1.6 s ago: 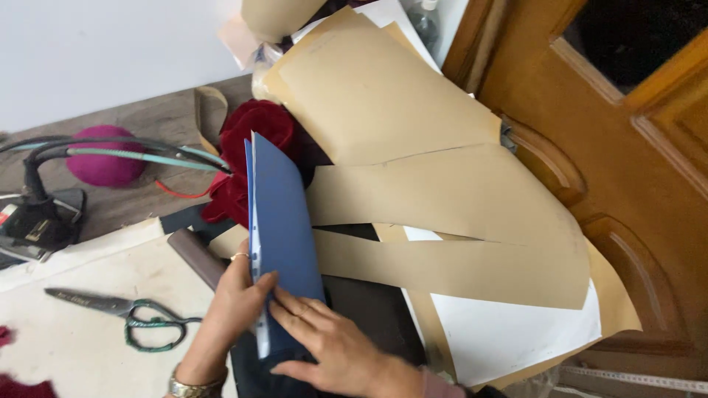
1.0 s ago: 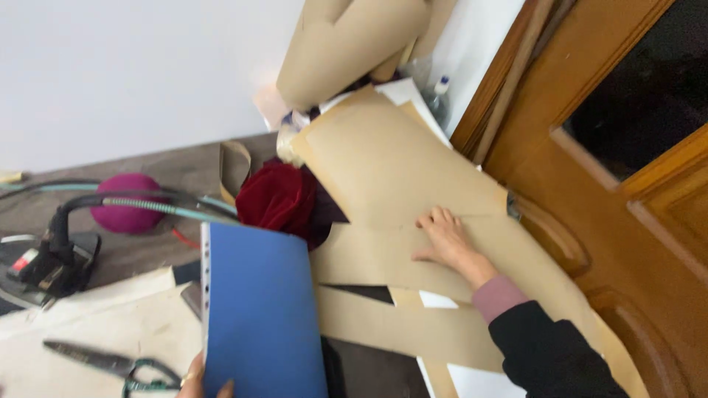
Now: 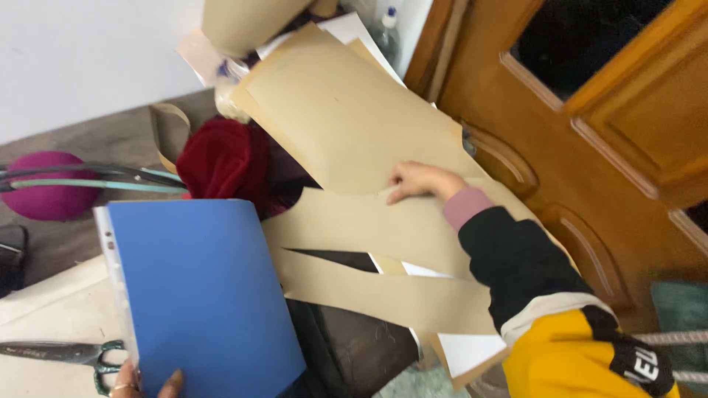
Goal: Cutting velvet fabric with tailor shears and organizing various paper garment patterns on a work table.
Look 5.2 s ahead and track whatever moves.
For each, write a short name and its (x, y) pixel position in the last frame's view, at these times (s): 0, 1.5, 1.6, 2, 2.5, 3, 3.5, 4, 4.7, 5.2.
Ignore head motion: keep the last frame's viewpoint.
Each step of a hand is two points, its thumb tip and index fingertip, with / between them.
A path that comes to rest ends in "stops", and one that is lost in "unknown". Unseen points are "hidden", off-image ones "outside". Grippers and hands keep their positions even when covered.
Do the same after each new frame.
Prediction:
blue plastic folder: (199, 301) hidden (291, 246) (366, 243) (363, 264) stops
tan paper pattern with long dart slit: (398, 243) (410, 147) (410, 151) (452, 155) (506, 174) (483, 170) (477, 158) (474, 148) (444, 138) (456, 142)
right hand: (390, 203)/(399, 192) (541, 247)/(568, 232) (543, 290)/(559, 287) (482, 285)/(495, 273) (467, 263)/(460, 245) (446, 262)/(440, 244) (521, 292)/(511, 280) (475, 264)/(475, 251) (477, 261)/(446, 268) (484, 259)/(479, 255)

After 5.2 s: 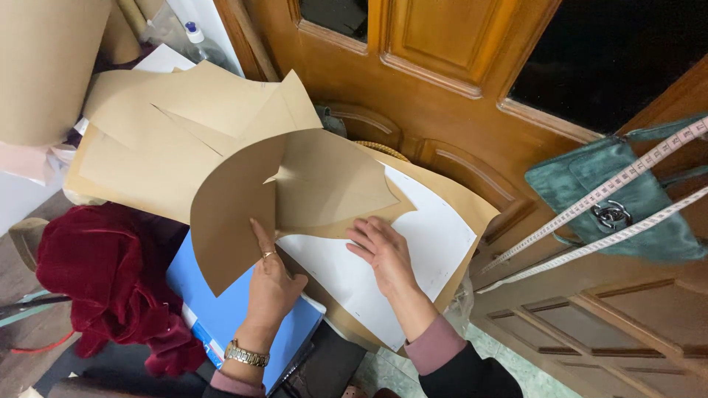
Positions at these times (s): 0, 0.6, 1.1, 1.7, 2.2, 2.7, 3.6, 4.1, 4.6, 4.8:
tan paper pattern with long dart slit: (232, 138) (252, 162) (255, 152) (249, 143) (212, 141) (234, 185) (234, 185) (234, 185) (247, 185) (246, 220)
golden-brown and white paper pattern pair: (371, 219) hidden hidden (391, 193) (402, 158) (362, 207) (293, 292) (96, 258) (58, 81) (304, 107)
left hand: (294, 280)/(251, 223) (308, 273)/(317, 251) (314, 258)/(331, 231) (311, 254)/(313, 223) (303, 239)/(270, 185) outside/(397, 260) (232, 321)/(223, 312) (44, 343)/(13, 360) outside (230, 168)/(264, 144)
right hand: (367, 224)/(366, 221) (412, 231)/(412, 224) (380, 223)/(380, 211) (358, 213)/(357, 206) (464, 204)/(474, 188) unknown

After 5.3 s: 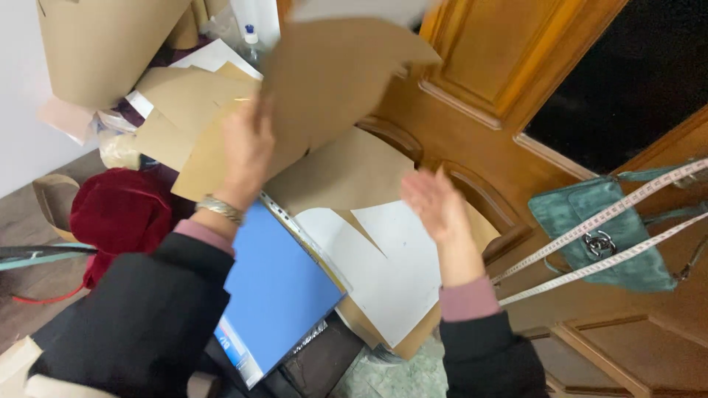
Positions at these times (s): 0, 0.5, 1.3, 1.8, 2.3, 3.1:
tan paper pattern with long dart slit: (315, 99) (230, 65) (206, 54) (278, 99) (297, 103) (58, 68)
golden-brown and white paper pattern pair: (210, 160) (218, 180) (202, 176) (331, 184) (271, 159) (172, 199)
tan paper sleeve pattern: (343, 171) (343, 171) (343, 115) (363, 256) (394, 160) hidden
left hand: (268, 109)/(272, 97) (160, 92)/(178, 126) (137, 97)/(154, 122) (335, 252)/(352, 222) (301, 200)/(311, 178) (6, 130)/outside
right hand: (440, 168)/(420, 169) (402, 198)/(395, 200) (398, 144)/(391, 146) (404, 250)/(409, 240) (365, 181)/(356, 195) (421, 194)/(424, 187)

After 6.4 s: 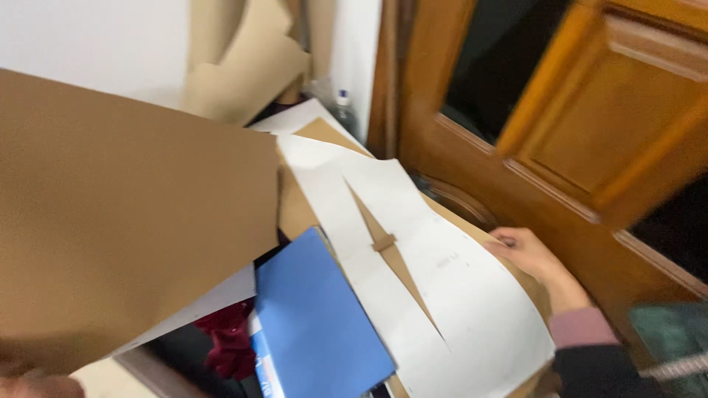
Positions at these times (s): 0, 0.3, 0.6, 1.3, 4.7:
tan paper pattern with long dart slit: (127, 210) (30, 237) (9, 244) (235, 200) (135, 230)
golden-brown and white paper pattern pair: (210, 301) (201, 312) (191, 322) (20, 59) (269, 362)
left hand: (56, 385)/(23, 329) outside outside (166, 301)/(184, 272) (166, 376)/(152, 373)
right hand: (484, 247)/(481, 242) (481, 238)/(482, 226) (395, 243)/(389, 227) (328, 275)/(311, 242) (430, 317)/(428, 322)

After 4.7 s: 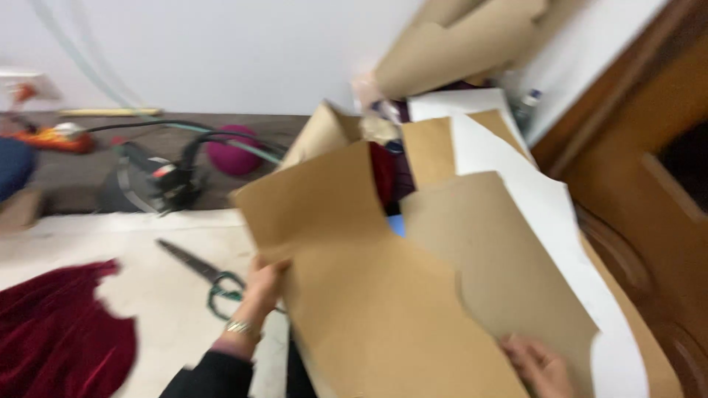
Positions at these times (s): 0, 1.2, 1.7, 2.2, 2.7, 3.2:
tan paper pattern with long dart slit: (315, 138) (285, 167) (281, 167) (262, 144) (271, 150) (273, 151)
golden-brown and white paper pattern pair: (365, 293) (367, 289) (313, 247) (264, 238) (481, 380) (484, 397)
tan paper sleeve pattern: (498, 265) (506, 283) (468, 246) (353, 270) (353, 268) (353, 282)
white paper pattern with taped dart: (548, 227) (548, 227) (548, 227) (548, 227) (548, 227) (526, 273)
left hand: (292, 259)/(282, 251) (311, 300)/(311, 290) (308, 298)/(311, 285) (266, 275)/(295, 274) (307, 286)/(302, 287) (307, 291)/(304, 288)
right hand: (533, 337)/(526, 340) (550, 273)/(570, 266) (588, 167)/(577, 164) (414, 240)/(424, 246) (564, 277)/(597, 276) (576, 285)/(602, 285)

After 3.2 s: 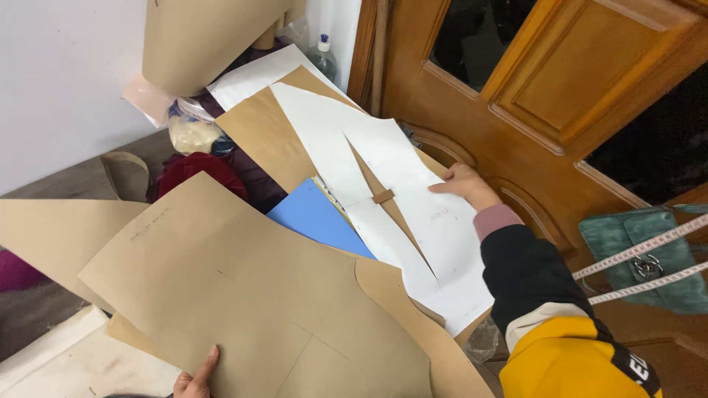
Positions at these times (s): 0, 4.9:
large brown kraft paper pattern: (277, 138) (248, 267)
left hand: (216, 348)/(212, 346) (229, 340)/(221, 344)
right hand: (429, 191)/(445, 179) (424, 145)/(421, 147)

